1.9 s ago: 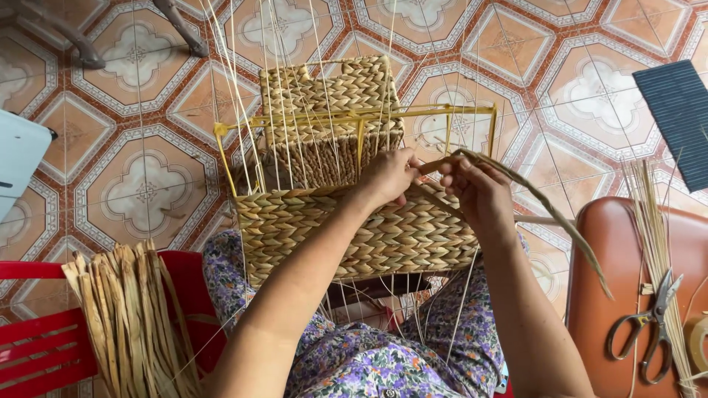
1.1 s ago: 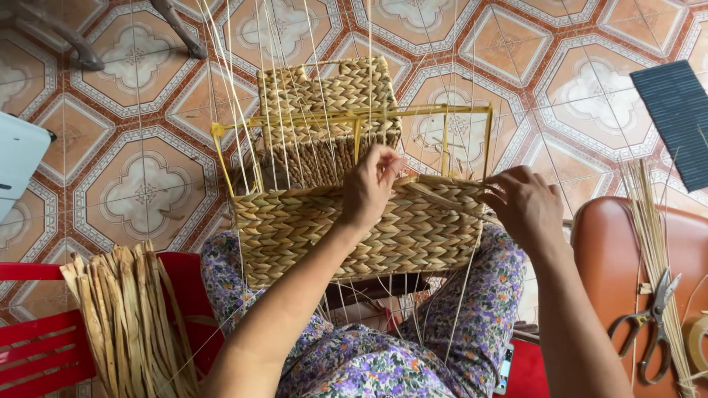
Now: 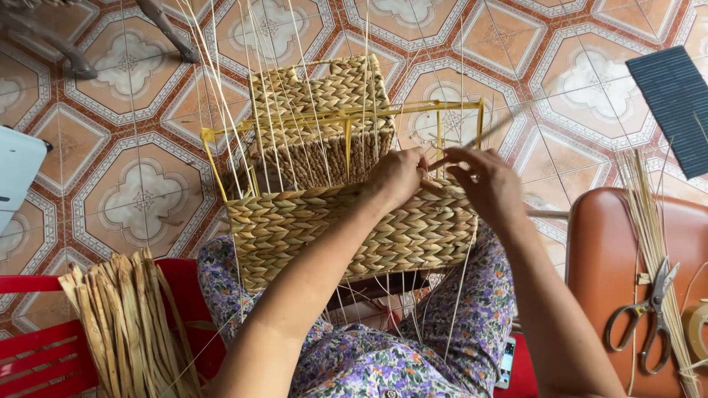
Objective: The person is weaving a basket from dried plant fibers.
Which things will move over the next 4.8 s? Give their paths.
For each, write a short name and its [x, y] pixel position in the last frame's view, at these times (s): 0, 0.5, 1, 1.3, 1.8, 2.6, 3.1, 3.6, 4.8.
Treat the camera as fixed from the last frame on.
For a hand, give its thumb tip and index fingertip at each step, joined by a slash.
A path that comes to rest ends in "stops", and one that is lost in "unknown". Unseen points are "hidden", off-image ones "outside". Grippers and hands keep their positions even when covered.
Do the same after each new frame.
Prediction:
long dried fiber strand: [478, 140] [465, 181] [462, 178] [476, 138] [519, 136] [470, 182] [500, 144] [461, 166] [463, 195]
second dried fiber strand: [434, 188] [438, 190] [447, 186] [453, 183] [452, 188] [461, 193] hidden hidden [463, 175]
left hand: [418, 169]/[422, 170] [430, 167]/[429, 167] [441, 169]/[441, 165] [441, 169]/[432, 166] [438, 169]/[438, 168] [431, 158]/[427, 157] [454, 172]/[448, 171] [444, 166]/[448, 167] [451, 163]/[454, 166]
right hand: [451, 171]/[449, 160] [480, 177]/[485, 176] [472, 184]/[476, 179] [462, 166]/[458, 161] [488, 158]/[474, 162] [479, 188]/[491, 186] [472, 173]/[470, 167] [463, 174]/[465, 165] [471, 189]/[465, 189]

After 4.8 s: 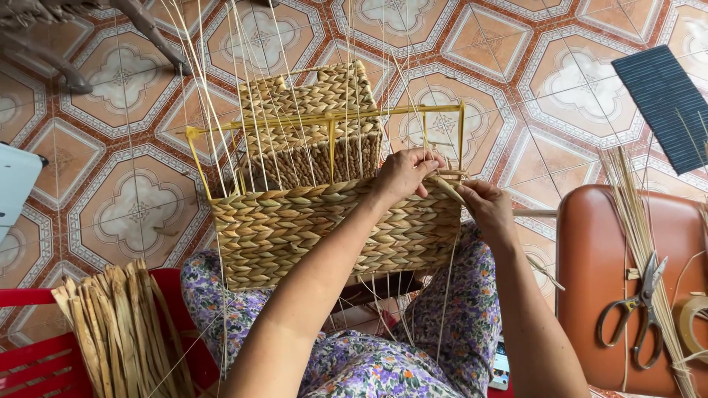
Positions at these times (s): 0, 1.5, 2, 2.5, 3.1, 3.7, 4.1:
long dried fiber strand: [454, 193] [487, 181] [532, 110] [437, 82] [486, 145] [517, 188] [495, 186]
second dried fiber strand: [451, 174] hidden [456, 190] [498, 213] [482, 204] [484, 212] [469, 209]
left hand: [439, 162]/[442, 165] [446, 157]/[445, 158] [452, 164]/[446, 164] [449, 163]/[447, 162] [449, 161]/[449, 158] [294, 163]/[285, 155] [217, 222]/[228, 218]
right hand: [461, 188]/[456, 188] [474, 181]/[474, 177] [460, 190]/[460, 184] [462, 145]/[469, 137] [504, 150]/[497, 145] [551, 186]/[544, 186] [501, 193]/[489, 198]

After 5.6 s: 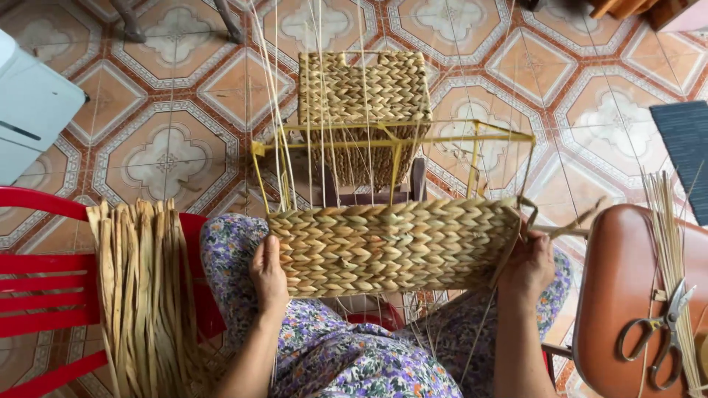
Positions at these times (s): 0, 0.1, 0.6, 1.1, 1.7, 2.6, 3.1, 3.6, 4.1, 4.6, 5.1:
partly woven basket on yellow wire frame: [392, 229] [392, 222] [386, 222] [386, 216] [387, 214] [384, 215] [389, 213] [383, 215] [394, 210] [392, 212] [391, 216]
long dried fiber strand: [548, 230] [551, 226] [582, 228] [610, 219] [474, 142] [468, 148] [469, 174] [464, 139] [444, 158] [505, 178] [488, 188]
second dried fiber strand: [509, 245] [508, 245] [528, 241] [538, 242] [524, 188] [510, 196] [500, 205] [490, 214] hidden hidden hidden
left hand: [269, 237]/[282, 234] [270, 235]/[283, 232] [282, 217]/[268, 207] [525, 198]/[524, 189] [524, 173]/[517, 177] [505, 172]/[505, 166] [500, 198]/[503, 186] [506, 179]/[502, 173] [506, 189]/[520, 161] [504, 206]/[490, 178] [479, 186]/[491, 173]
right hand: [550, 238]/[533, 232] [550, 236]/[532, 231] [603, 233]/[587, 227] [585, 217]/[577, 205] [537, 182]/[531, 183] [518, 195]/[508, 183] [526, 191]/[524, 173] [517, 177]/[516, 171] [514, 178]/[509, 175] [515, 174]/[518, 170] [498, 180]/[498, 175]

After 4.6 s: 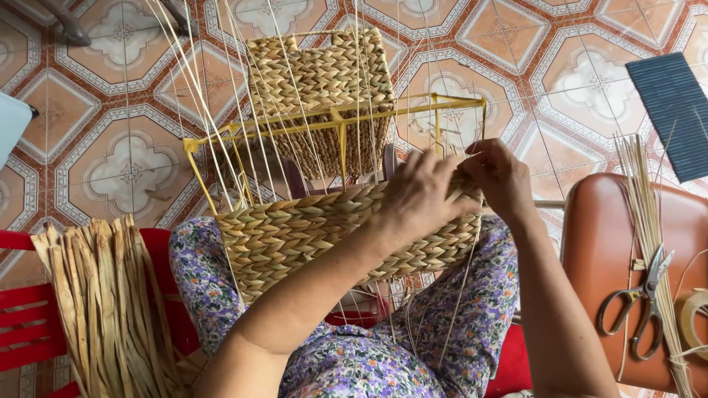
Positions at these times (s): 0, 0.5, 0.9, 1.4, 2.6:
long dried fiber strand: [462, 166] [445, 178] [453, 178] [439, 180] [419, 220]
left hand: [461, 197]/[445, 168] [435, 177]/[447, 162] [460, 177]/[454, 175] [422, 180]/[413, 182] [79, 267]/[71, 270]
right hand: [472, 160]/[474, 155] [454, 168]/[454, 164] [455, 165]/[455, 160] [452, 163]/[458, 158] [467, 168]/[464, 160]

